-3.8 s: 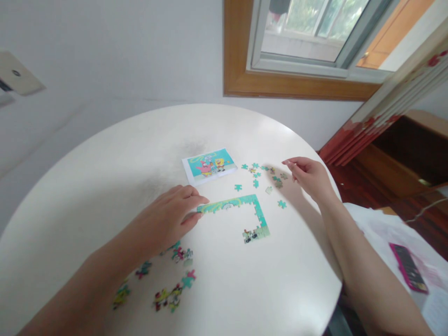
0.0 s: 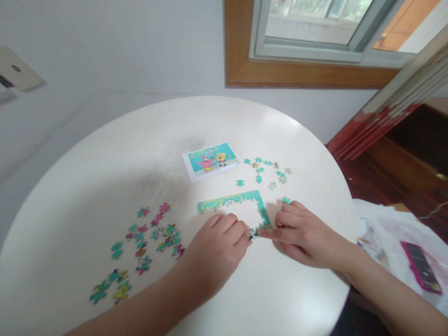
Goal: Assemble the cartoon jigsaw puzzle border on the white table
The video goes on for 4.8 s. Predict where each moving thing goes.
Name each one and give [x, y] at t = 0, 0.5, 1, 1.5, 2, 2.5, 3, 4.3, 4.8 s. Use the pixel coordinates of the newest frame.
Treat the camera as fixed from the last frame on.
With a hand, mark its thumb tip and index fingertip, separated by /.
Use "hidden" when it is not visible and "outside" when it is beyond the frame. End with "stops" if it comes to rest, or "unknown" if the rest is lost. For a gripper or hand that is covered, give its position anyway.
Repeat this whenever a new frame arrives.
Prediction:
left hand: [249, 239]/[250, 234] [248, 237]/[250, 233] [244, 237]/[247, 231] [244, 230]/[250, 225] [244, 229]/[251, 225] [242, 236]/[249, 230] stops

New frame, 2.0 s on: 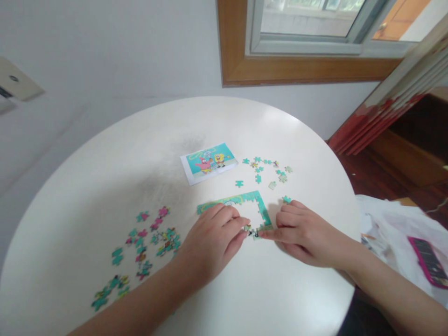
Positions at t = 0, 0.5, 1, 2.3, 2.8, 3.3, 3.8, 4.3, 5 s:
jigsaw piece with yellow patch and black shoe: [249, 231] [248, 234] [249, 234] [248, 234] [246, 236] stops
left hand: [244, 231]/[251, 226] [243, 237]/[249, 232] [242, 238]/[249, 230] [244, 238]/[248, 231] [242, 240]/[247, 232] [241, 244]/[246, 235] [241, 242]/[246, 233] [240, 243]/[245, 234] [241, 247]/[245, 233]

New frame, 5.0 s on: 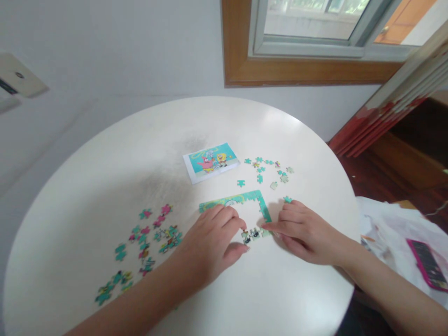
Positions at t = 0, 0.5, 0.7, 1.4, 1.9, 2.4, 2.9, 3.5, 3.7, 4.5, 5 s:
jigsaw piece with yellow patch and black shoe: [246, 237] [245, 237] [245, 236] [245, 237] [245, 236] [245, 236] [243, 235] [239, 236] [239, 236] [243, 251] [246, 250]
pale green jigsaw piece with black shoe: [255, 233] [254, 233] [255, 233] [254, 233] [254, 233] [253, 233] [253, 233] [252, 234] [252, 233] [246, 231] [244, 231]
left hand: [243, 246]/[246, 232] [240, 243]/[246, 233] [240, 242]/[247, 233] [238, 241]/[247, 232] [238, 241]/[246, 233] [238, 240]/[244, 231] [237, 240]/[245, 234] [233, 241]/[240, 236] [233, 241]/[240, 234] [236, 246]/[243, 247] [243, 258]/[245, 248]
right hand: [279, 236]/[261, 231] [279, 236]/[261, 232] [279, 236]/[262, 232] [280, 236]/[260, 230] [278, 244]/[260, 238] [276, 245]/[258, 238] [276, 246]/[258, 239] [276, 245]/[258, 238] [276, 244]/[258, 238] [265, 248]/[247, 237] [288, 226]/[264, 222]

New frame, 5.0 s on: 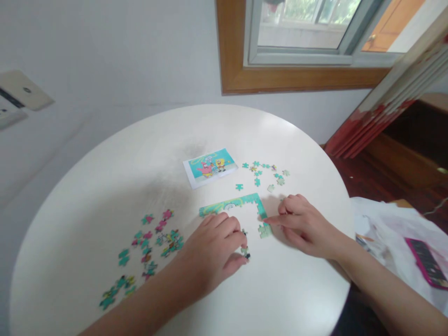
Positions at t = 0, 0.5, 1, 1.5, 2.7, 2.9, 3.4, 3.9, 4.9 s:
jigsaw piece with yellow patch and black shoe: [246, 252] [252, 238] stops
left hand: [243, 260]/[245, 249] [248, 243]/[252, 237] [236, 237]/[240, 231] [236, 242]/[242, 237] stops
right hand: [285, 227]/[262, 223] [281, 229]/[262, 228] [281, 234]/[261, 231] [271, 244]/[255, 240] [266, 244]/[251, 237] [261, 243]/[249, 228] [256, 239]/[249, 233] [255, 239]/[249, 232] [270, 216]/[259, 217]

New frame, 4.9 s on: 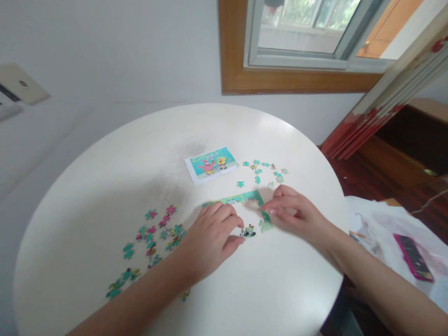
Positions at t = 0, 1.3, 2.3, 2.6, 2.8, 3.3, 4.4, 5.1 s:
left hand: [239, 237]/[242, 231] [228, 286]/[246, 248] [223, 282]/[244, 245] [224, 281]/[245, 245] [224, 279]/[245, 244] [229, 272]/[246, 240] [237, 274]/[248, 236] [236, 267]/[249, 238]
right hand: [271, 211]/[261, 211] [281, 192]/[273, 192] [281, 193]/[272, 193] [281, 192]/[272, 193] [281, 192]/[273, 193] [282, 191]/[273, 191] [285, 189]/[277, 189] [333, 161]/[329, 158]

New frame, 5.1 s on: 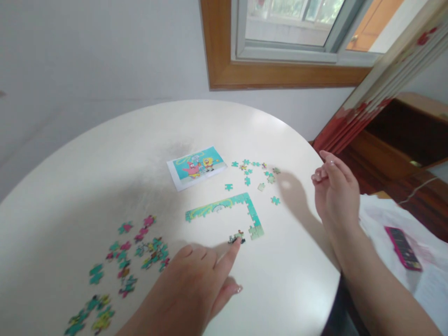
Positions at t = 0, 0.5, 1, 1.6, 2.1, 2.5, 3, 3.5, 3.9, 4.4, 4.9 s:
right hand: [325, 160]/[321, 157] [318, 161]/[317, 156] [316, 162]/[314, 157] [314, 162]/[309, 158] stops

